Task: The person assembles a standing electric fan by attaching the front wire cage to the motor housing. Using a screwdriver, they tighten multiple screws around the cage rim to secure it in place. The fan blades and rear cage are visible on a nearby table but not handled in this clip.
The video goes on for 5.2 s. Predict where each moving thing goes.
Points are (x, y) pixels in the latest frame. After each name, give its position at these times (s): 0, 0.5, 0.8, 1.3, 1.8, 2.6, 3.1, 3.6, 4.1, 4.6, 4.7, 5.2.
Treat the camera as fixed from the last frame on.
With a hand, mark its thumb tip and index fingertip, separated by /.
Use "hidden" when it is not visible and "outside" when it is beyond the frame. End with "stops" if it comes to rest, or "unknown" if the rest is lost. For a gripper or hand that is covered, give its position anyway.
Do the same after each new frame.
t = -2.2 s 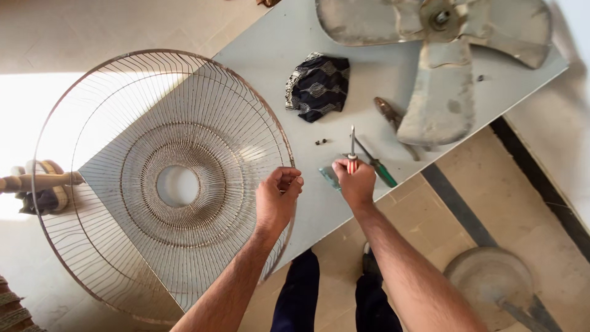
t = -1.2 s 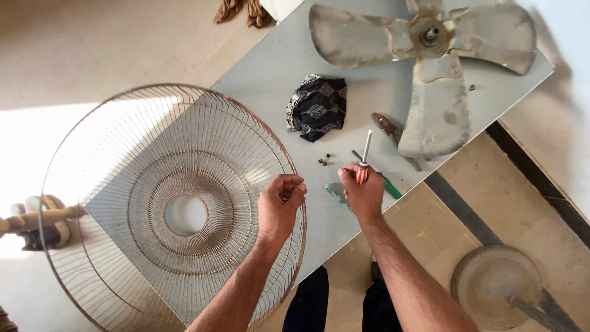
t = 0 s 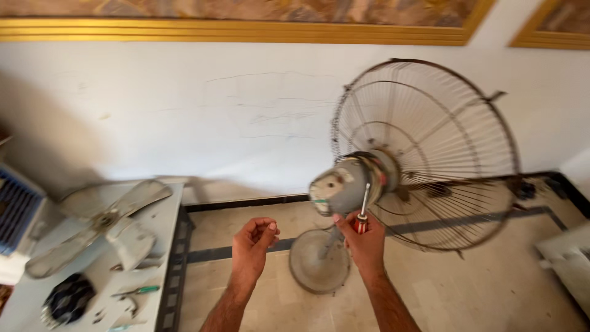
red-handled screwdriver: (362, 218) (481, 203) (518, 182) (545, 165) (518, 167) (481, 181) (505, 165) (503, 127) (497, 129) (488, 113) (491, 112) (508, 116)
rear wire fan cage with rim clips: (419, 157) (419, 157) (413, 135) (456, 151) (484, 166) (457, 185) (448, 188) (436, 185) (440, 193) (443, 196) (444, 195) (456, 194)
grey pedestal fan motor head: (350, 184) (350, 184) (326, 175) (335, 188) (352, 187) (339, 175) (358, 171) (358, 169) (360, 175) (359, 170) stops
left hand: (273, 225)/(274, 223) (369, 173)/(368, 173) (407, 148)/(406, 147) (431, 149)/(426, 146) (516, 209)/(472, 177) (459, 255)/(437, 199) (377, 236)/(384, 186) (383, 195)/(363, 185) (388, 195)/(370, 190) (446, 156)/(409, 151) (445, 154)/(409, 158) (460, 158)/(423, 152)
right hand: (337, 216)/(346, 225) (458, 189)/(455, 199) (486, 173)/(492, 172) (520, 165)/(514, 163) (507, 177)/(500, 179) (468, 186)/(462, 186) (484, 167)/(486, 166) (487, 130)/(508, 113) (482, 126)/(500, 115) (473, 118)/(478, 114) (476, 116)/(481, 113) (489, 115)/(493, 114)

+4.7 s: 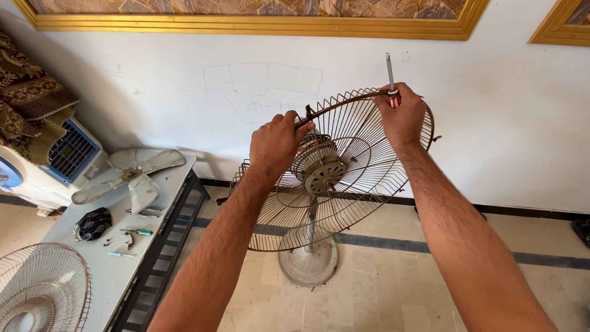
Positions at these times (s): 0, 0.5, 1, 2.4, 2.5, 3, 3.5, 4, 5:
red-handled screwdriver: (393, 92) (401, 96) (391, 119) (245, 240) (231, 237) (157, 232) (128, 242) (127, 242) (100, 259)
rear wire fan cage with rim clips: (327, 171) (330, 169) (333, 202) (103, 248) (79, 241) (0, 274) (17, 321) (44, 309) (30, 296)
left hand: (313, 126)/(290, 129) (318, 129)/(295, 123) (309, 154)/(287, 156) outside outside outside outside outside outside
right hand: (375, 96)/(383, 93) (378, 93)/(386, 93) (370, 118)/(376, 116) (233, 238)/(245, 237) (218, 235)/(232, 233) (146, 242)/(150, 233) (123, 252)/(124, 245) (122, 248)/(125, 245) (95, 266)/(99, 260)

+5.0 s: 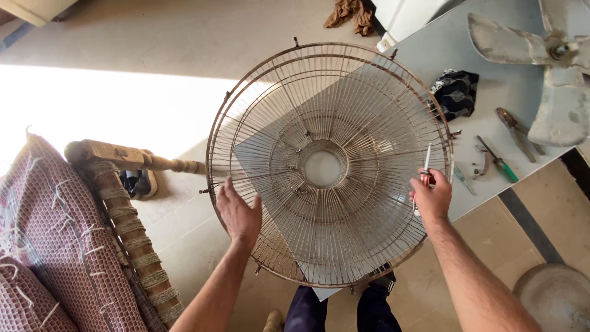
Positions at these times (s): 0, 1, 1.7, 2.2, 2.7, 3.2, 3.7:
red-handled screwdriver: (425, 175) (537, 157) (499, 138) (492, 141) (494, 139) (497, 136) (527, 143)
left hand: (260, 199)/(226, 177) (480, 164)/(467, 134) (489, 142)/(480, 118) (488, 141)/(476, 118) (499, 141)/(489, 115) (517, 136)/(512, 109) (524, 143)/(519, 119)
right hand: (414, 180)/(419, 172) (539, 167)/(547, 155) (503, 147)/(507, 140) (497, 153)/(506, 143) (503, 152)/(514, 144) (501, 155)/(516, 143) (535, 163)/(548, 154)

